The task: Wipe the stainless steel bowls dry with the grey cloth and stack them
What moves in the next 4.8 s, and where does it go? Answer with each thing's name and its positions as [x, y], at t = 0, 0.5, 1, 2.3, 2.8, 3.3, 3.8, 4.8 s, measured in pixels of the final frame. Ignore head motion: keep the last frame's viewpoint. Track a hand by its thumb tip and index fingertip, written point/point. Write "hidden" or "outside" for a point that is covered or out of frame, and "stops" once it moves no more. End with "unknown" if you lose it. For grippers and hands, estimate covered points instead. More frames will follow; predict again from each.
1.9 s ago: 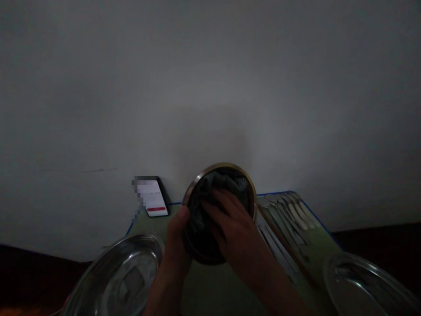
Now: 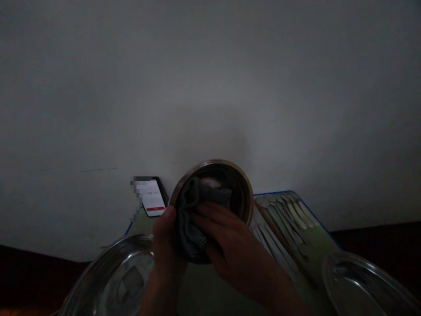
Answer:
small stainless steel bowl: hidden [211, 207] [207, 204] hidden [175, 199] [208, 206] [227, 238] [216, 204]
grey cloth: [199, 211] [218, 201] [204, 208] [196, 213] [207, 205] [235, 194] [247, 196] [257, 188]
right hand: [203, 234]/[180, 213] [217, 215]/[206, 198] [209, 231]/[182, 227] [193, 253]/[171, 226] [211, 217]/[209, 217] [232, 195]/[236, 181] [254, 197]/[247, 195] [255, 189]/[256, 169]

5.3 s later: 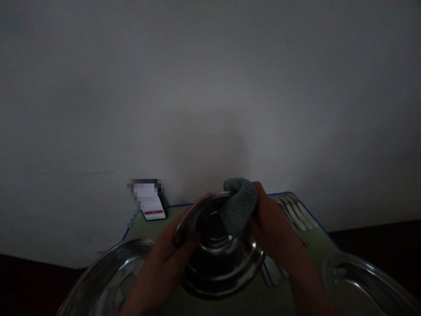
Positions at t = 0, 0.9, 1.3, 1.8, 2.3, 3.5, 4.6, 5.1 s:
small stainless steel bowl: [220, 245] [223, 224] [209, 195] [212, 214] [216, 225] [210, 210] [206, 203] [221, 251]
grey cloth: [239, 205] [249, 196] [245, 196] [252, 194] [247, 198] [249, 195] [244, 199] [234, 215]
left hand: [204, 228]/[205, 199] [209, 224]/[203, 190] [195, 210]/[171, 184] [197, 217]/[173, 182] [197, 223]/[197, 198] [198, 221]/[184, 194] [197, 219]/[187, 198] [207, 239]/[218, 207]
right hand: [243, 205]/[240, 197] [249, 197]/[250, 189] [246, 194]/[245, 172] [247, 198]/[249, 191] [246, 202]/[247, 193] [246, 198]/[247, 187] [242, 195]/[243, 179] [244, 221]/[240, 214]

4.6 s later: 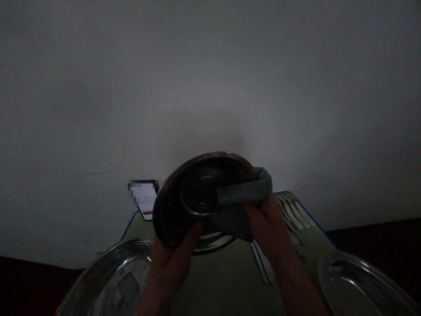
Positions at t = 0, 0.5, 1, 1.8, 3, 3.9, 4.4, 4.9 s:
small stainless steel bowl: [205, 202] [219, 249] [210, 205] [218, 209] [213, 215] [227, 213] [214, 206] [199, 198]
grey cloth: [242, 198] [232, 214] [239, 198] [247, 196] [252, 184] [218, 194] [192, 235] [199, 226]
left hand: [196, 218]/[186, 197] [206, 237]/[216, 206] unknown
right hand: [240, 195]/[241, 179] [242, 220]/[238, 213] [236, 192]/[240, 178] [242, 190]/[244, 176] [246, 187]/[242, 174] [207, 219]/[229, 176] [192, 245]/[171, 221] [198, 233]/[186, 212]

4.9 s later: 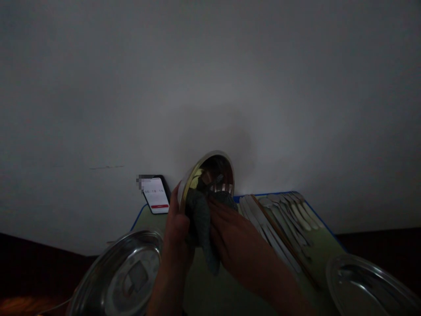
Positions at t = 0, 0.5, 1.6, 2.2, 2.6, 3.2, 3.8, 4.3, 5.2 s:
small stainless steel bowl: [207, 193] [221, 203] hidden [215, 196] [216, 204] [214, 212] [216, 218] [196, 198] [222, 192]
grey cloth: [205, 221] [232, 191] [211, 222] [268, 193] [282, 174] [213, 197] [215, 198] [233, 192] [223, 186]
left hand: [179, 210]/[185, 183] [195, 196]/[205, 180] unknown
right hand: [205, 227]/[193, 206] [233, 198]/[230, 168] [211, 252]/[198, 214] [265, 188]/[246, 187] [275, 186]/[263, 167] [206, 226]/[209, 195] [218, 222]/[213, 195] [241, 186]/[230, 174] [219, 209]/[217, 178]

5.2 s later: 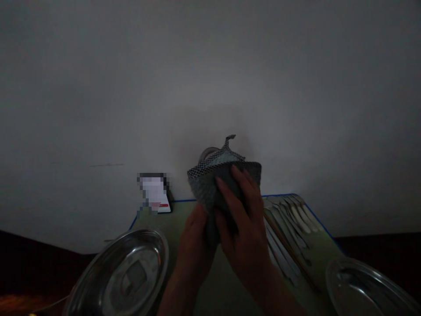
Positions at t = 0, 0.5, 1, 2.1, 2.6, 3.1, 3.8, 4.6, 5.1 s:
small stainless steel bowl: [222, 193] [203, 188] [209, 185] [210, 215] [199, 202] [223, 213] [225, 277] [242, 295] [247, 310]
grey cloth: [224, 187] [207, 189] [251, 186] [210, 208] [225, 193] [219, 193] [265, 218] [262, 219] [266, 224]
left hand: [204, 198]/[216, 200] [180, 194]/[197, 182] [172, 194]/[187, 186] [204, 200]/[202, 229] [167, 193]/[185, 183] [210, 198]/[217, 213] [182, 213]/[185, 253] [218, 229]/[219, 252] [220, 263]/[217, 272]
right hand: [220, 210]/[218, 179] [211, 215]/[226, 171] [246, 197]/[253, 164] [216, 218]/[218, 190] [226, 203]/[232, 174] [218, 209]/[219, 183] [257, 215]/[247, 221] [263, 223]/[246, 220] [267, 229]/[252, 222]

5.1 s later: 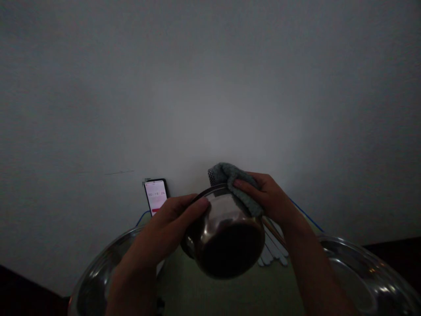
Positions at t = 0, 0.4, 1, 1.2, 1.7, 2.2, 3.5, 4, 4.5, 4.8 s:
small stainless steel bowl: [223, 231] [202, 183] [210, 196] [211, 191] [210, 196] [221, 201] [210, 187] [205, 188] [217, 200] [203, 181]
grey cloth: [235, 183] [243, 172] [236, 170] [239, 175] [235, 171] [242, 172] [243, 179] [242, 177] [244, 173] [239, 183]
right hand: [233, 182]/[228, 187] [242, 163]/[227, 166] [236, 165]/[226, 167] [239, 166]/[229, 168] [233, 169]/[225, 173] [243, 166]/[234, 168] [239, 170]/[230, 172] [240, 168]/[228, 168] [242, 168]/[235, 169] [239, 172]/[229, 167]

